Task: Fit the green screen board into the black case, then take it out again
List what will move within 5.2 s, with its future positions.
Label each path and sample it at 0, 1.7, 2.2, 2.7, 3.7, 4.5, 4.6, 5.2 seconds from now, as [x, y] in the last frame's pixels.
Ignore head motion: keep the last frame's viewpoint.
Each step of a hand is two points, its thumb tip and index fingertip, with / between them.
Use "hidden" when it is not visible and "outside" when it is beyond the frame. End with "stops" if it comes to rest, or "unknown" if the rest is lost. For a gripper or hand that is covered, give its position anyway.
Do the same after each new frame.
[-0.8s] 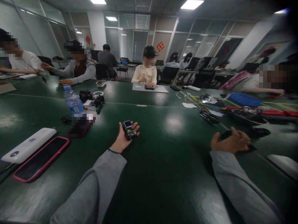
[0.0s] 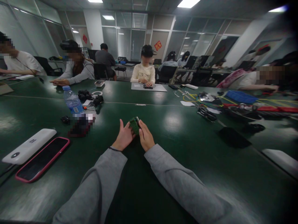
green circuit board with screen: [135, 125] hidden hidden [207, 127] [141, 130] [144, 128] stops
black case: [234, 138] [234, 138] [213, 130] [203, 127] [137, 129] [144, 128] stops
left hand: [123, 120]/[134, 119] [132, 123]/[140, 122] [132, 123]/[140, 122] [132, 123]/[139, 121] [135, 124]/[141, 124] [141, 131]/[140, 125] stops

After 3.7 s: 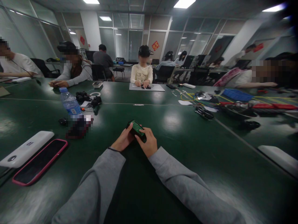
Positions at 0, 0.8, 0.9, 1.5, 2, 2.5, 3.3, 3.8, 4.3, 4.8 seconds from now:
green circuit board with screen: [138, 129] [141, 128] [141, 128] [140, 128] [141, 127] [139, 129] [136, 132] [135, 132] [134, 132] [133, 132]
black case: [135, 129] [140, 128] [140, 128] [140, 128] [140, 127] [133, 132] [141, 132] [139, 132] [143, 130] [146, 129]
left hand: [132, 124]/[138, 124] [139, 131]/[138, 125] [139, 130]/[138, 125] [139, 131]/[137, 124] [139, 131]/[137, 124] [133, 124]/[140, 125] [134, 124]/[141, 124] [134, 125]/[139, 125] [127, 123]/[138, 126] [127, 124]/[137, 124]
right hand: [137, 136]/[139, 131] [147, 128]/[144, 129] [147, 128]/[143, 129] [145, 131]/[145, 127] [145, 130]/[147, 126] [135, 140]/[135, 131] [142, 132]/[145, 127] [139, 134]/[143, 128] [150, 127]/[151, 121] [141, 133]/[149, 123]

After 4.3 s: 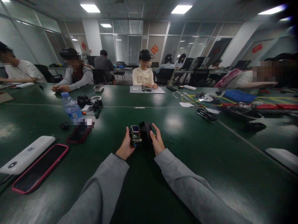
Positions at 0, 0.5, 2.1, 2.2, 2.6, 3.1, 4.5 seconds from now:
green circuit board with screen: [136, 136] [134, 136] [133, 135] [133, 135] [133, 135] [133, 131] [235, 130]
black case: [145, 134] [148, 133] [224, 136] stops
right hand: [151, 131]/[153, 124] [143, 137]/[151, 126] unknown

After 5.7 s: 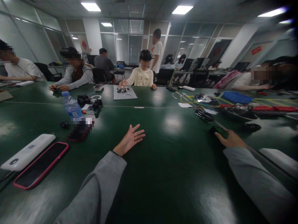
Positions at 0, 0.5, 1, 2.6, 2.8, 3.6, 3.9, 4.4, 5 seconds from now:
green circuit board with screen: [221, 132] [174, 121] [137, 135] hidden hidden [132, 134] [133, 135] [132, 135] [131, 134]
black case: [217, 135] [171, 121] [133, 134] [133, 137] [134, 135] [142, 132] [142, 132] [144, 130] [172, 126]
left hand: [131, 126]/[139, 125] [134, 127]/[139, 125] [135, 129]/[134, 127] [128, 126]/[139, 128] [125, 126]/[138, 127] stops
right hand: [216, 133]/[226, 130] [172, 127]/[176, 119] [136, 142]/[140, 130] [134, 144]/[135, 132] [135, 142]/[138, 131] [149, 132]/[148, 124] [148, 131]/[146, 125] [146, 132]/[145, 126] [172, 130]/[179, 124]

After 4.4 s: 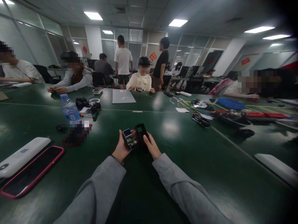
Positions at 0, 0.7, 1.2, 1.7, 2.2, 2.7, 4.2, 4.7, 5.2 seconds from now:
green circuit board with screen: [129, 139] [129, 138] [129, 140] [129, 140] [130, 138] [143, 135] [222, 134] [219, 135] [215, 137]
black case: [142, 135] [170, 131] [224, 142] [222, 143] [222, 143] [222, 143] [222, 143] [217, 140] [212, 137]
left hand: [122, 130]/[133, 130] [122, 130]/[134, 130] [123, 130]/[134, 130] [123, 130]/[134, 130] [123, 130]/[134, 131] [129, 130]/[138, 128] stops
right hand: [144, 137]/[143, 131] [169, 135]/[176, 129] [220, 140]/[229, 140] [191, 137]/[205, 129] [125, 159]/[124, 144] [142, 142]/[145, 130] [223, 136]/[231, 134] unknown

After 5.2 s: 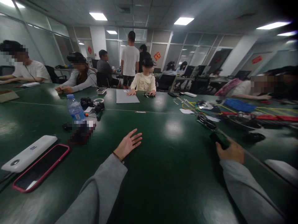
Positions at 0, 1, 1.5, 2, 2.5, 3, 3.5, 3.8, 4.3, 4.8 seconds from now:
green circuit board with screen: [222, 139] [137, 139] [137, 138] [137, 137] [137, 138] [140, 140] [143, 137] stops
black case: [219, 141] [134, 138] [143, 137] [137, 139] [138, 139] [140, 141] [144, 138] stops
left hand: [133, 132]/[136, 129] [134, 132]/[133, 129] [137, 133]/[141, 134] [129, 129]/[140, 132] [130, 129]/[141, 129] [133, 129]/[144, 131] [143, 140]/[142, 133] stops
right hand: [214, 141]/[226, 139] [140, 145]/[141, 137] [144, 145]/[146, 133] [137, 149]/[142, 135] [142, 143]/[143, 137] [143, 145]/[146, 139] [147, 142]/[150, 138] [147, 142]/[150, 138] [146, 141]/[148, 137] [147, 142]/[150, 139]

